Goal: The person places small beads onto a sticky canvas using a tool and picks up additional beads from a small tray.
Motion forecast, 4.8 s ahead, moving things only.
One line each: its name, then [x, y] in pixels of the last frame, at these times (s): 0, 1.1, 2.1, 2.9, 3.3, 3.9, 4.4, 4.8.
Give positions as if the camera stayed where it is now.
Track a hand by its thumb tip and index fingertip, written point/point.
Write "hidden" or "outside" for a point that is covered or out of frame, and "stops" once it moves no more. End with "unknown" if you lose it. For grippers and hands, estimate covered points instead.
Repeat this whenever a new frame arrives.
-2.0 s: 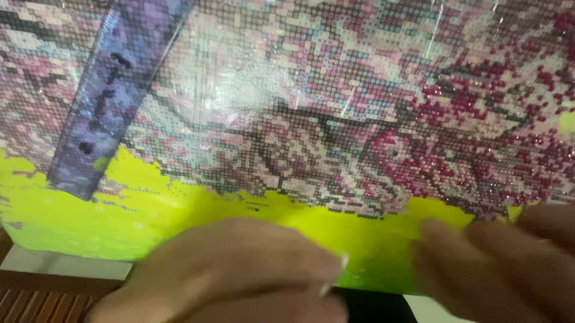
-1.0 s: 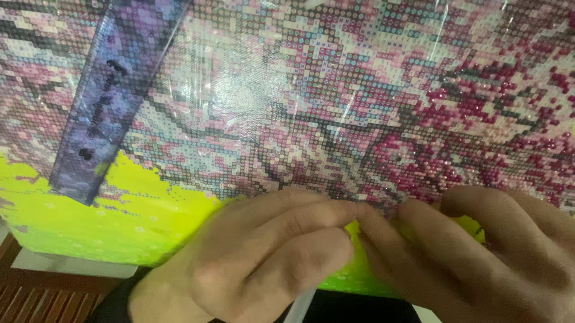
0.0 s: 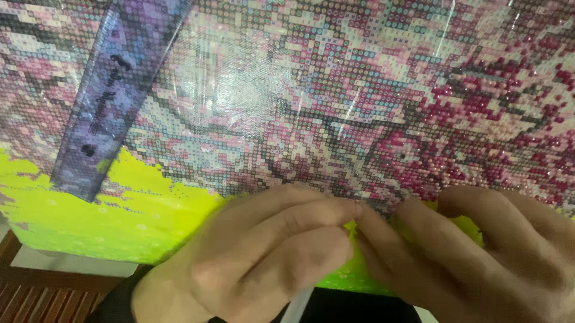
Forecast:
translucent white applicator pen: [297, 306] [303, 306] [358, 282] [384, 284] [382, 288] [360, 283] [366, 284] [346, 289]
left hand: [328, 256]/[333, 245] [330, 256]/[335, 243] [349, 232]/[380, 204] [370, 225]/[388, 201] [367, 225]/[382, 212] [348, 221]/[369, 209] [358, 222]/[372, 209] [341, 231]/[369, 214]
right hand: [357, 239]/[360, 217] [352, 240]/[358, 219] [368, 232]/[388, 231] [388, 242]/[378, 229] [380, 242]/[387, 237] [367, 234]/[383, 231] [364, 252]/[381, 233] [361, 244]/[378, 230]

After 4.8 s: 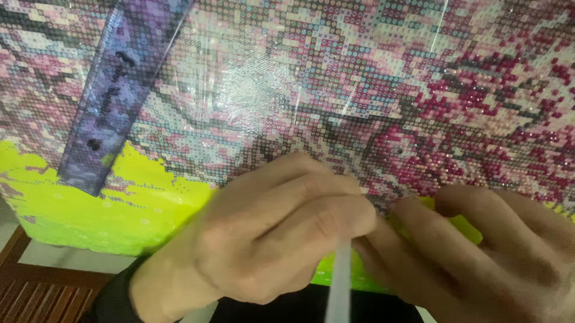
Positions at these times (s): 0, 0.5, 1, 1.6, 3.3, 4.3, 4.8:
translucent white applicator pen: [341, 278] [357, 278] [354, 279] [345, 279] [255, 274] [315, 302] [249, 254]
left hand: [336, 222]/[364, 207] [360, 231]/[372, 212] [364, 224]/[372, 212] [357, 228]/[370, 210] [301, 207]/[329, 198] [332, 271]/[359, 235] [244, 183]/[257, 172]
right hand: [359, 239]/[376, 225] [358, 251]/[372, 233] [364, 246]/[378, 232] [358, 235]/[384, 235] [467, 260]/[481, 231] [397, 223]/[395, 195] unknown

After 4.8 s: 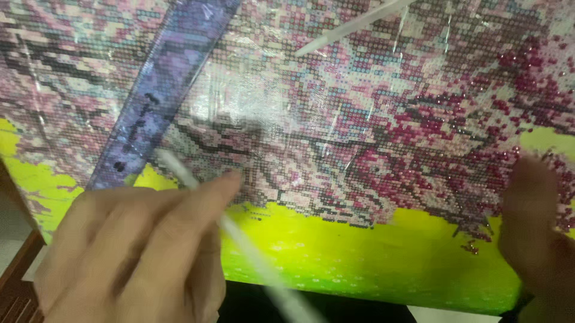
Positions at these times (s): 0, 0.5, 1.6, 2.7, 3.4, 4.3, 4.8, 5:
translucent white applicator pen: [247, 249] [116, 103] [82, 65] [82, 65] [82, 65] [129, 39] [236, 198] [285, 271]
purple patterned ruler: [171, 76] [171, 76] [391, 128] [379, 186] [344, 143] [168, 25] [152, 63] [152, 63]
left hand: [243, 194]/[253, 186] [123, 145]/[110, 149] [245, 239]/[231, 205] [315, 267]/[335, 223] [245, 247]/[261, 226] [87, 145]/[94, 136] [162, 182]/[168, 185] [300, 270]/[318, 266]

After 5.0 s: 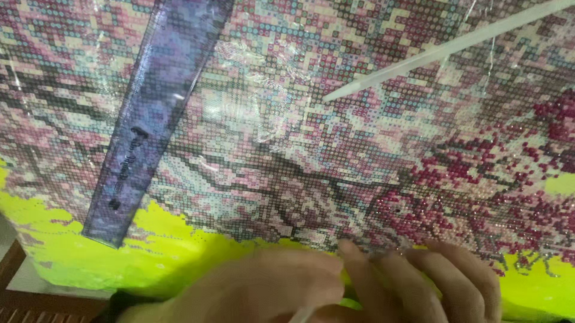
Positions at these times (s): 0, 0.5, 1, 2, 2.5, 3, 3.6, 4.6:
translucent white applicator pen: [302, 315] [320, 301] [323, 302] outside [215, 322] outside outside [172, 292]
left hand: [319, 318]/[333, 305] [321, 310]/[344, 259] [331, 300]/[351, 258] outside/[308, 315] outside outside outside [182, 263]/[173, 284]
right hand: [331, 295]/[345, 239] [342, 295]/[355, 246] [321, 312]/[357, 251] [346, 287]/[353, 310] outside/[302, 266] [302, 310]/[304, 273] [333, 293]/[320, 296] outside

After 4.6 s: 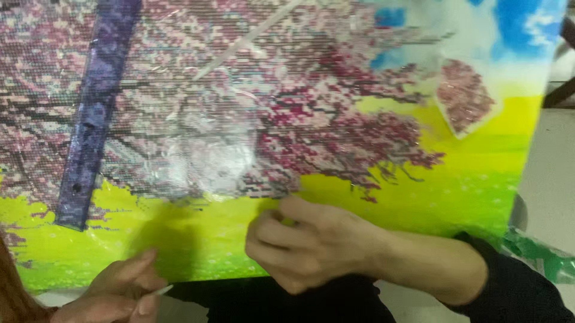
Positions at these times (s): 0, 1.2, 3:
translucent white applicator pen: [144, 298] outside [183, 189]
left hand: [150, 267]/[143, 287] outside unknown
right hand: [260, 251]/[265, 236] [499, 89]/[505, 95] outside

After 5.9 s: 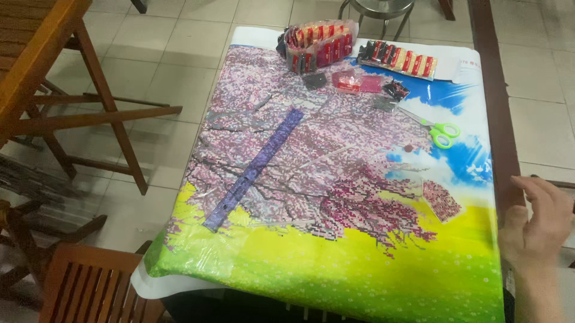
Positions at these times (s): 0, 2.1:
right hand: [517, 207]/[516, 180] [422, 214]/[457, 168]

